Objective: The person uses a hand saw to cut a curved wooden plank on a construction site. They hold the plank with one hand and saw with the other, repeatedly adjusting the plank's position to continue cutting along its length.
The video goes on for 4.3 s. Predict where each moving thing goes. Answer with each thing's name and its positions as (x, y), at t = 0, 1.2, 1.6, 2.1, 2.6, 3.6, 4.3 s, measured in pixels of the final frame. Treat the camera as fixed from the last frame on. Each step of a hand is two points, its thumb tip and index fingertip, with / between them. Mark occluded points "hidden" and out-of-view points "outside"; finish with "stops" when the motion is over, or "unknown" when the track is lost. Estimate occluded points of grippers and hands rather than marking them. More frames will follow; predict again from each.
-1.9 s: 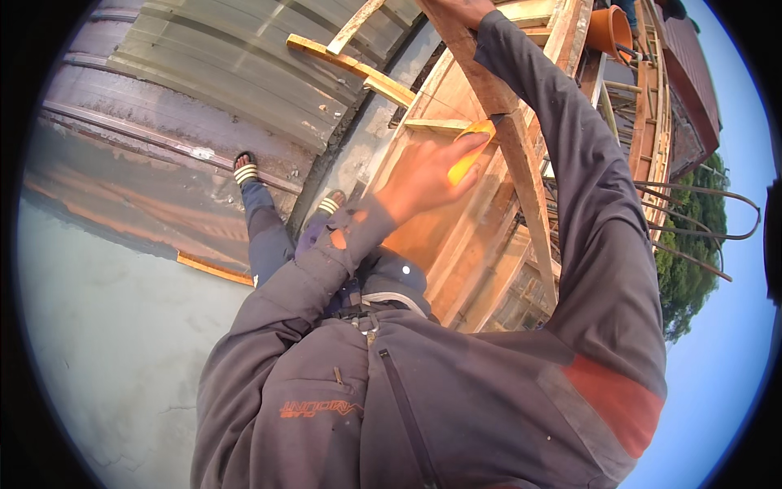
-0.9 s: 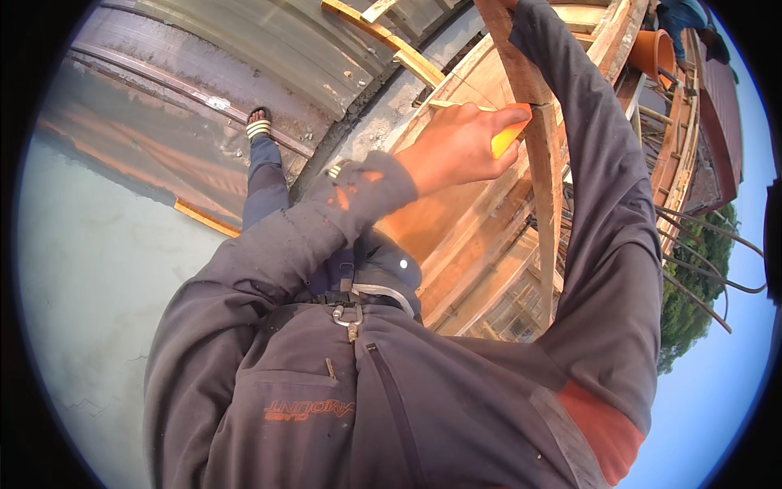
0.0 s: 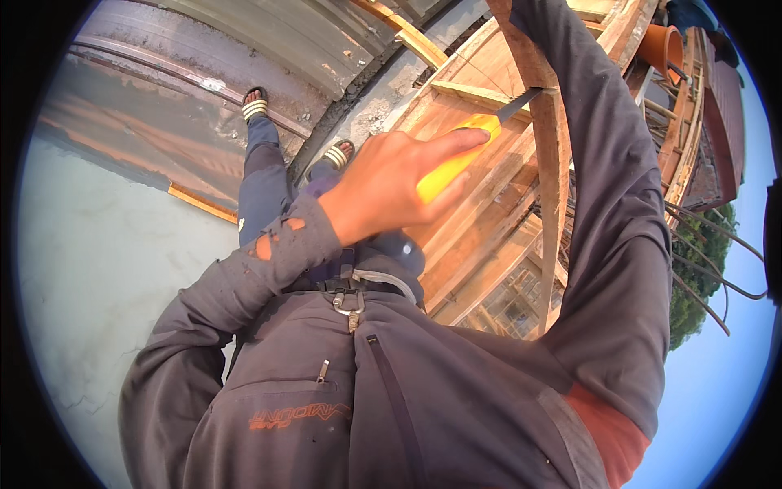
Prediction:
orange-handled hand saw: (477, 134) (414, 162) (429, 146) (422, 159) (458, 132) (533, 91) (478, 143)
long wooden plank: (555, 189) (555, 196) (556, 195) (556, 194) (558, 189) (556, 209) (558, 209)
left hand: (448, 174)/(479, 130) (426, 174)/(453, 137) (394, 187)/(422, 152) (381, 203)/(410, 164) (425, 177)/(455, 139) (528, 142)/(540, 105) (485, 182)/(497, 130)

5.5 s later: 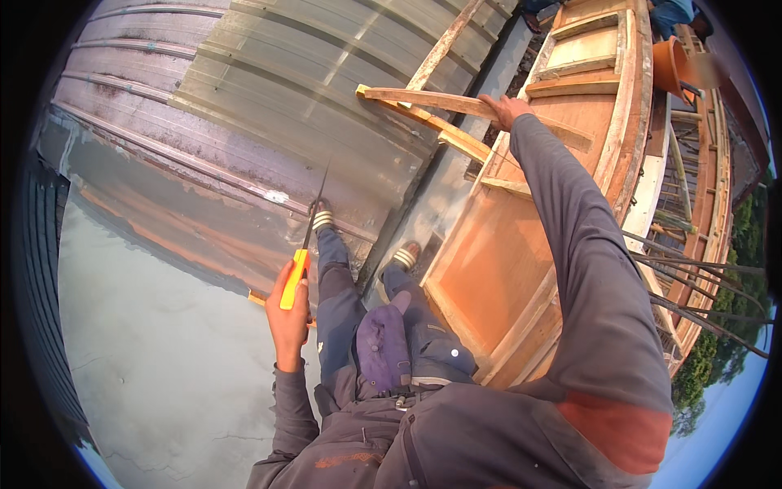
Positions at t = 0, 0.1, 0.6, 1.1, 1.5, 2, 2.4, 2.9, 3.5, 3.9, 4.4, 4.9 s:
orange-handled hand saw: (303, 251) (296, 265) (288, 295) (287, 305) (288, 306) (293, 308) (293, 313) (293, 311) (283, 260) (334, 197) (480, 140) (466, 200)
short wooden plank: (479, 108) (482, 105) (518, 95) (529, 87) (534, 88) (527, 95) (528, 72) (539, 73) outside (606, 286) (564, 302) (566, 296)
left hand: (304, 283)/(295, 263) (297, 289)/(288, 273) (289, 309)/(285, 301) (287, 315)/(284, 308) (287, 316)/(284, 308) (289, 318)/(287, 310) (289, 322)/(286, 315) (291, 317)/(288, 312) (280, 270)/(274, 257) (319, 204)/(316, 187) (494, 108)/(485, 116) (517, 164)/(501, 159)
right hand: (493, 122)/(476, 96) (498, 121)/(487, 96) (535, 109)/(530, 91) (544, 91)/(538, 83) (544, 85)/(541, 84) (536, 102)/(535, 85) (542, 89)/(542, 65) (554, 76)/(552, 66) (520, 11)/outside (602, 351)/(648, 333) (565, 345)/(589, 342) (570, 332)/(589, 327)

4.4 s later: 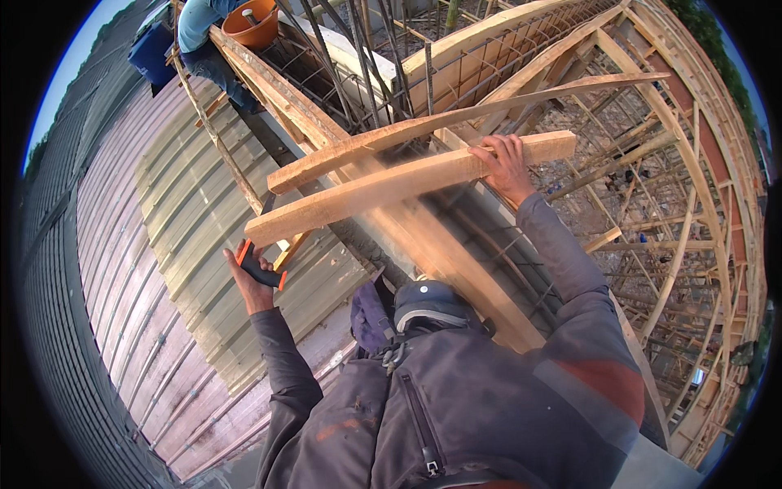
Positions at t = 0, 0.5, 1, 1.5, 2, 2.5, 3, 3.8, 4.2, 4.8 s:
orange-handled hand saw: (253, 251) (283, 268) (262, 227) (263, 210) (254, 225) (243, 223) (195, 283) (167, 284) (127, 292) (458, 184)
short wooden plank: (413, 178) (398, 181) (391, 165) (397, 151) (413, 146) (410, 151) (340, 189) (311, 195) (307, 190) (342, 169)
left hand: (225, 251)/(245, 241) (259, 236)/(267, 238) (267, 212)/(267, 211) (269, 193)/(268, 195) (258, 207)/(256, 209) (246, 207)/(243, 207) (190, 257)/(193, 263) (167, 271)/(165, 275) (158, 289)/(142, 297) (485, 284)/(516, 250)
right hand: (487, 171)/(471, 147) (487, 156)/(469, 139) (485, 150)/(471, 122) (484, 143)/(470, 114) (472, 141)/(462, 107) (465, 148)/(451, 115) (376, 199)/(357, 173) (319, 206)/(315, 192) (315, 203)/(308, 172) (482, 310)/(503, 207)

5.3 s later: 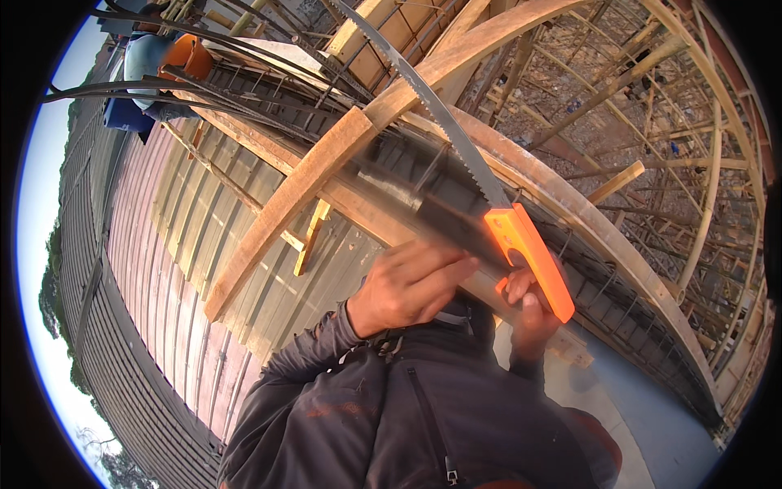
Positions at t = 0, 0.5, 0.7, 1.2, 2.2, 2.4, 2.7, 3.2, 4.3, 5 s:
orange-handled hand saw: (507, 222) (513, 253) (501, 262) (481, 247) (472, 244) (464, 233) (457, 229) (585, 198) (551, 147) (587, 207)
short wooden plank: (281, 205) (283, 204) (282, 204) (280, 203) (286, 198) (290, 186) (292, 183) (282, 210) (220, 144) (231, 147)
left hand: (444, 272)/(465, 252) (350, 165)/(334, 127) (350, 164)/(331, 124) (349, 162)/(331, 122) (343, 167)/(327, 124) (341, 166)/(326, 123) (343, 167)/(327, 124) (353, 178)/(337, 130) (246, 211)/(267, 216) (224, 199)/(238, 179)
right hand: (526, 293)/(539, 246) (526, 318)/(544, 287) (520, 324)/(531, 293) (505, 297)/(507, 261) (495, 287)/(491, 253) (489, 285)/(484, 248) (491, 279)/(485, 242) (585, 283)/(603, 229) (568, 238)/(577, 215) (606, 300)/(627, 244)

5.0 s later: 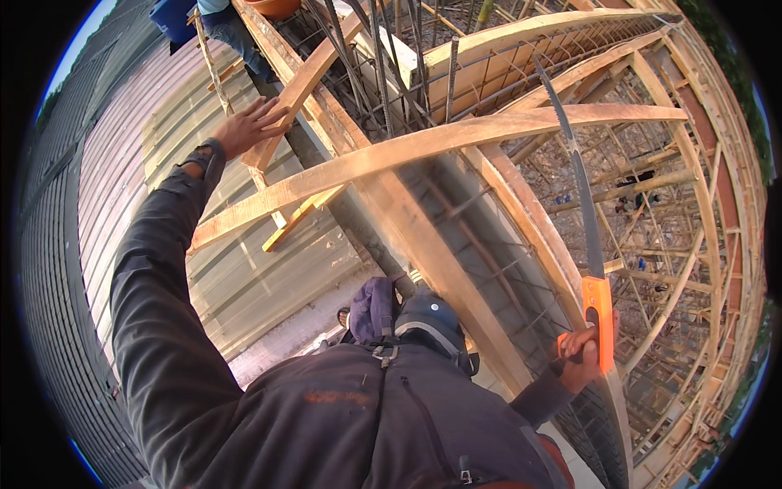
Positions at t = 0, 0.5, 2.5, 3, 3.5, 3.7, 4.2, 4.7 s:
orange-handled hand saw: (594, 271) (354, 302) (187, 318) (154, 331) (148, 325) (177, 324) (247, 333) (275, 326)
long wooden plank: (434, 141) (434, 141) (341, 225) (326, 222) (340, 216) (340, 216) (326, 207) (313, 195)
left hand: (257, 135)/(283, 123) (360, 383)/(367, 328) (202, 331)/(195, 335) (172, 338)/(169, 344) (176, 345)/(168, 326) (205, 358)/(195, 336) (266, 371)/(257, 363) (306, 372)/(276, 354)
right hand: (593, 345)/(614, 308) (408, 389)/(411, 347) (475, 154)/(431, 131) (438, 172)/(396, 149) (416, 237)/(430, 194) (405, 237)/(400, 195) (350, 213)/(324, 185) (318, 208)/(296, 179)

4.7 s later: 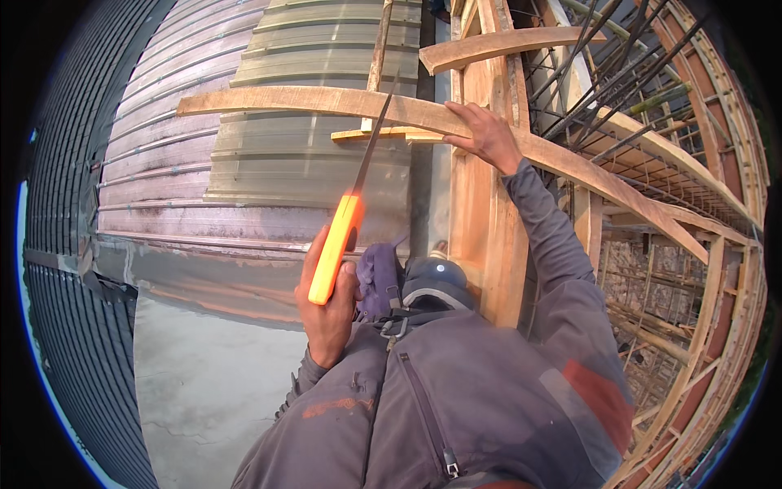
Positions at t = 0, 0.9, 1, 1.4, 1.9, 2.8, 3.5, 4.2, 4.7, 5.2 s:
orange-handled hand saw: (352, 202) (308, 190) (312, 185) (319, 173) (334, 127) (277, 155) (285, 221) (273, 84) (287, 169) (294, 139)
long wooden plank: (470, 126) (453, 130) (468, 134) (527, 160) (535, 222) (495, 217) (444, 187) (501, 244) (501, 261) (465, 174)
left hand: (348, 267)/(327, 228) (307, 240)/(291, 210) (309, 234)/(295, 203) (307, 214)/(298, 185) (313, 157)/(307, 132) (254, 205)/(246, 169) (263, 273)/(253, 233) (269, 124)/(263, 96) (294, 195)/(293, 174) (295, 159)/(290, 143)
right hand: (446, 139)/(449, 102) (387, 132)/(392, 99) (389, 133)/(393, 102) (383, 125)/(394, 94) (392, 99)/(417, 80) (410, 142)/(444, 119) (416, 179)/(445, 153) (400, 195)/(424, 162) (384, 259)/(388, 220) (409, 199)/(405, 158)

